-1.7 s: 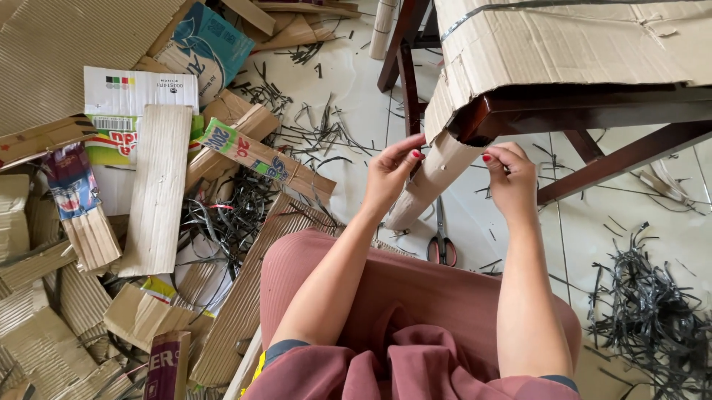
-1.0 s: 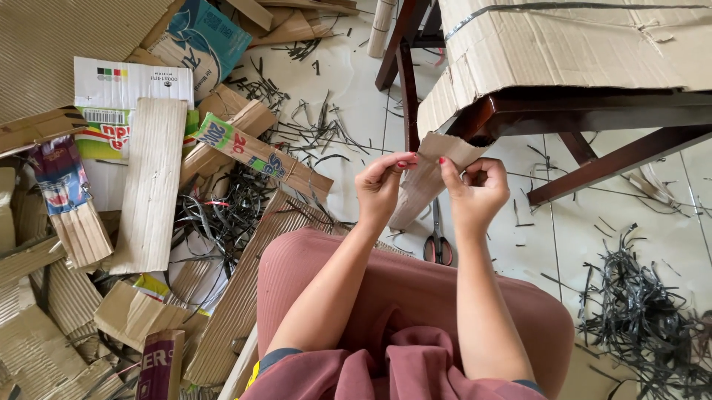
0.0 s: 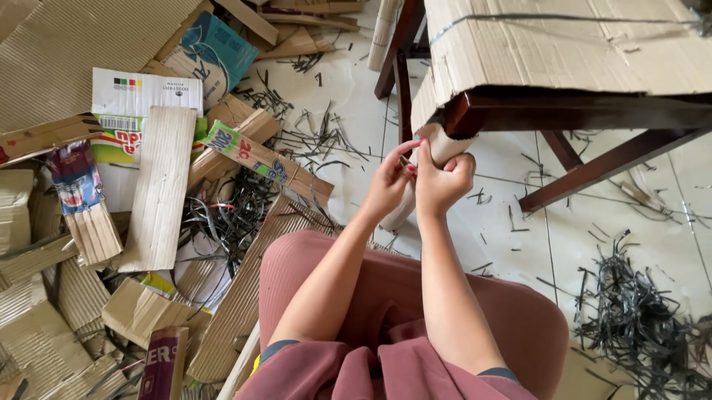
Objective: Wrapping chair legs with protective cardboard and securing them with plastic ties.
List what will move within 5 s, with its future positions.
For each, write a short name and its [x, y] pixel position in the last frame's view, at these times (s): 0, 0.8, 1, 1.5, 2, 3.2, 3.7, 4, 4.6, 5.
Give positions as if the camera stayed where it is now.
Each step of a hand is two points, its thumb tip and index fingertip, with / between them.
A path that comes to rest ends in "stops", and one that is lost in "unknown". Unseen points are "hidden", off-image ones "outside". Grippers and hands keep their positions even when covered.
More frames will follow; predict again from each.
black plastic tie strip: [409, 162] [424, 147] [428, 149] [416, 151] [418, 175] [445, 172] [430, 163] [436, 168] [426, 163] [421, 159]
left hand: [410, 165]/[415, 140] [431, 163]/[429, 134] [425, 164]/[424, 155] [406, 168]/[408, 139] [404, 184]/[407, 175] [435, 159]/[436, 166] [428, 165]/[428, 156] [430, 166]/[429, 166] [417, 150]/[414, 147] [398, 142]/[396, 148]
right hand: [426, 143]/[446, 173] [443, 160]/[434, 188] [434, 152]/[436, 195] [432, 159]/[435, 192] [431, 191]/[424, 172] [439, 179]/[446, 184] [433, 162]/[448, 167] [437, 160]/[440, 173] [434, 158]/[434, 163] [445, 157]/[444, 167]

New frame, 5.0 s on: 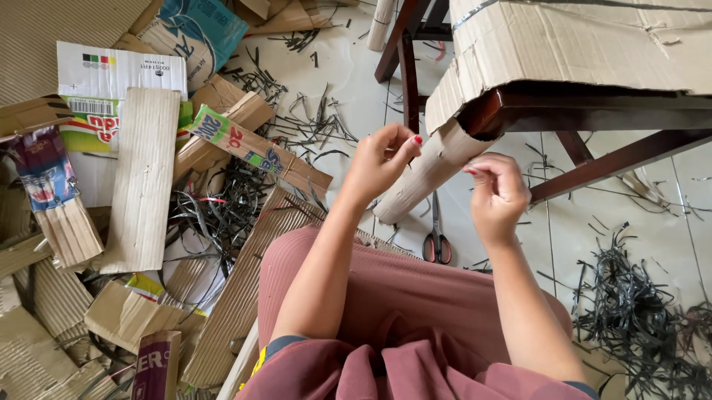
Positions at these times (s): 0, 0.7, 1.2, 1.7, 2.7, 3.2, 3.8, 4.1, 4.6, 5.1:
black plastic tie strip: [445, 159] [509, 207] [487, 215] [541, 184] [488, 154] [449, 159] [449, 150] [453, 150] [454, 155] [458, 158]
left hand: [419, 139]/[416, 145] [468, 211]/[475, 211] [471, 205]/[466, 203] [407, 167]/[414, 155] [409, 153]/[416, 143] [422, 144]/[421, 152] [444, 163]/[442, 164] [433, 160]/[448, 156] [455, 155]/[453, 149] [455, 157]/[458, 135]
right hand: [475, 159]/[472, 169] [565, 221]/[590, 211] [493, 231]/[527, 197] [572, 210]/[577, 205] [481, 146]/[477, 150] [474, 160]/[475, 162] [452, 148]/[467, 164] [459, 163]/[464, 158] [455, 170]/[460, 175] [461, 152]/[466, 159]

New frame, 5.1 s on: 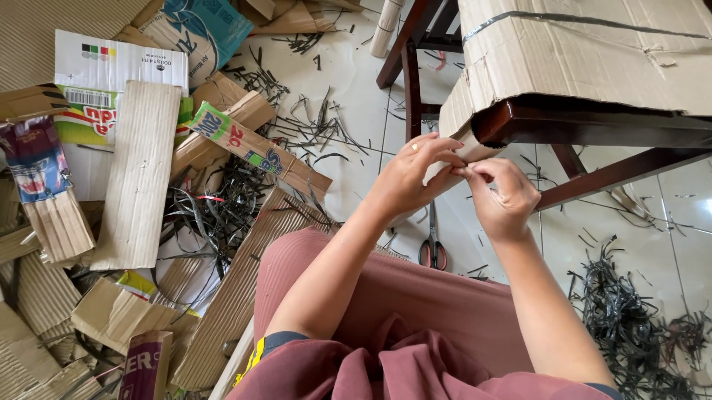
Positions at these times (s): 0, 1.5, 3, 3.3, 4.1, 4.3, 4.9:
left hand: [458, 164]/[461, 143] [441, 164]/[441, 167] [470, 169]/[469, 168] [464, 170]/[463, 155] [460, 168]/[463, 138] [457, 169]/[465, 133] [453, 177]/[452, 140]
right hand: [463, 159]/[468, 167] [451, 165]/[461, 167] [476, 172]/[473, 174] [470, 175]/[467, 177] [465, 176]/[469, 177] [467, 173]/[466, 175] [468, 166]/[468, 167]

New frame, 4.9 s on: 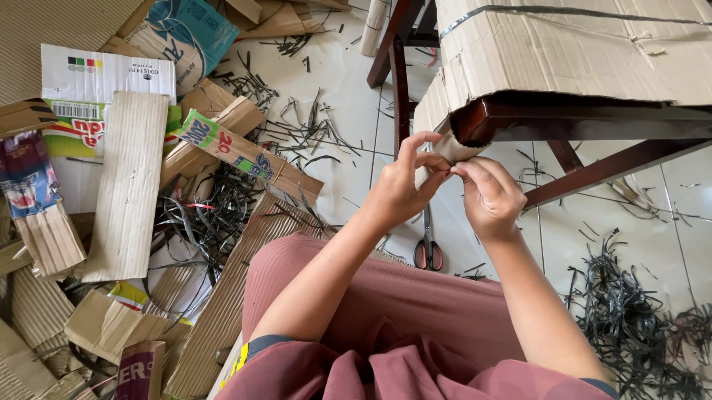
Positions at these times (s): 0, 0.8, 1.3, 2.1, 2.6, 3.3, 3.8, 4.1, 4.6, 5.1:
black plastic tie strip: [447, 164] [435, 156] [436, 158] [449, 161] [443, 168] stops
black plastic tie strip: hidden hidden hidden [355, 215] [355, 215] [355, 215] [355, 215] [341, 220] [298, 220] [362, 213]
left hand: [441, 173]/[436, 135] [443, 167]/[432, 161] [446, 173]/[441, 172] [441, 168]/[441, 171] [420, 228]/[413, 208] [393, 268]/[381, 261] [403, 311]/[386, 288] [400, 309]/[385, 296] [379, 277]/[367, 274] [368, 249]/[363, 246]
right hand: [454, 160]/[454, 162] [451, 161]/[450, 164] [454, 166]/[449, 168] [473, 158]/[487, 174] [453, 213]/[454, 212] [402, 260]/[414, 261] [396, 258]/[398, 262] [344, 243]/[341, 229] [302, 242]/[311, 229] [365, 235]/[367, 232]

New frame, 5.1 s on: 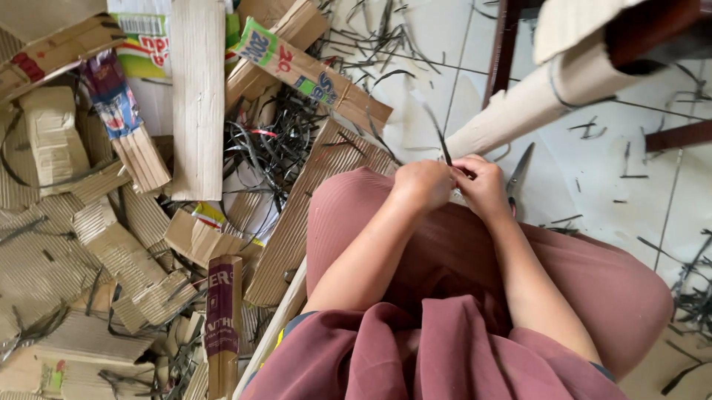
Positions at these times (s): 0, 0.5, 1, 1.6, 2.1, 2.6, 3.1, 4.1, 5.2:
black plastic tie strip: [444, 147] [537, 187] [559, 196] [561, 197] [564, 194] [582, 176] [594, 172] [580, 176] [500, 145]
left hand: [448, 186]/[443, 181] [505, 188]/[506, 182] [518, 192]/[516, 186] [520, 196]/[522, 188] [521, 196]/[521, 191] [522, 199]/[525, 196] [524, 195]/[522, 191] [511, 158]/[513, 158] [496, 155]/[497, 158]
right hand: [447, 170]/[449, 167] [494, 195]/[503, 198] [505, 204]/[521, 209] [527, 195]/[528, 192] [522, 197]/[524, 193] [528, 199]/[528, 198] [526, 199]/[526, 197] [584, 188]/[577, 189] [499, 183]/[502, 176]

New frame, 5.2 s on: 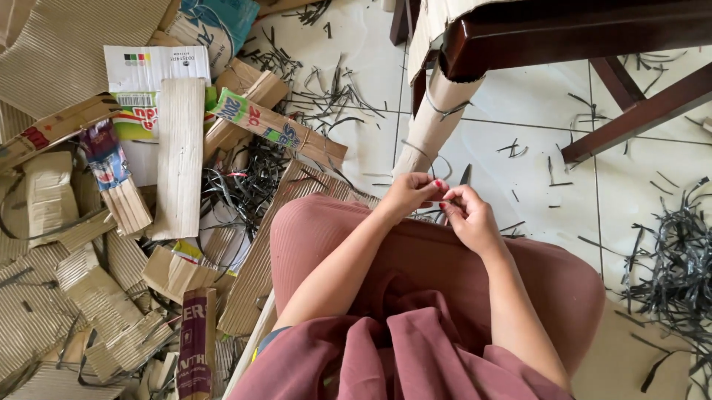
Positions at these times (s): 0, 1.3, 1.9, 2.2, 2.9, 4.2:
black plastic tie strip: [428, 167] [411, 117] [411, 136] [416, 142] [434, 162] [425, 157]
left hand: [439, 182]/[441, 186] [387, 120]/[387, 117] [386, 125]/[389, 119] [378, 127]/[370, 124] [432, 167]/[431, 159] [413, 166]/[409, 115]
right hand: [442, 205]/[444, 199] [476, 131]/[473, 135] [455, 144]/[454, 148] [454, 159]/[454, 156] [426, 175]/[432, 175] [436, 157]/[440, 154]

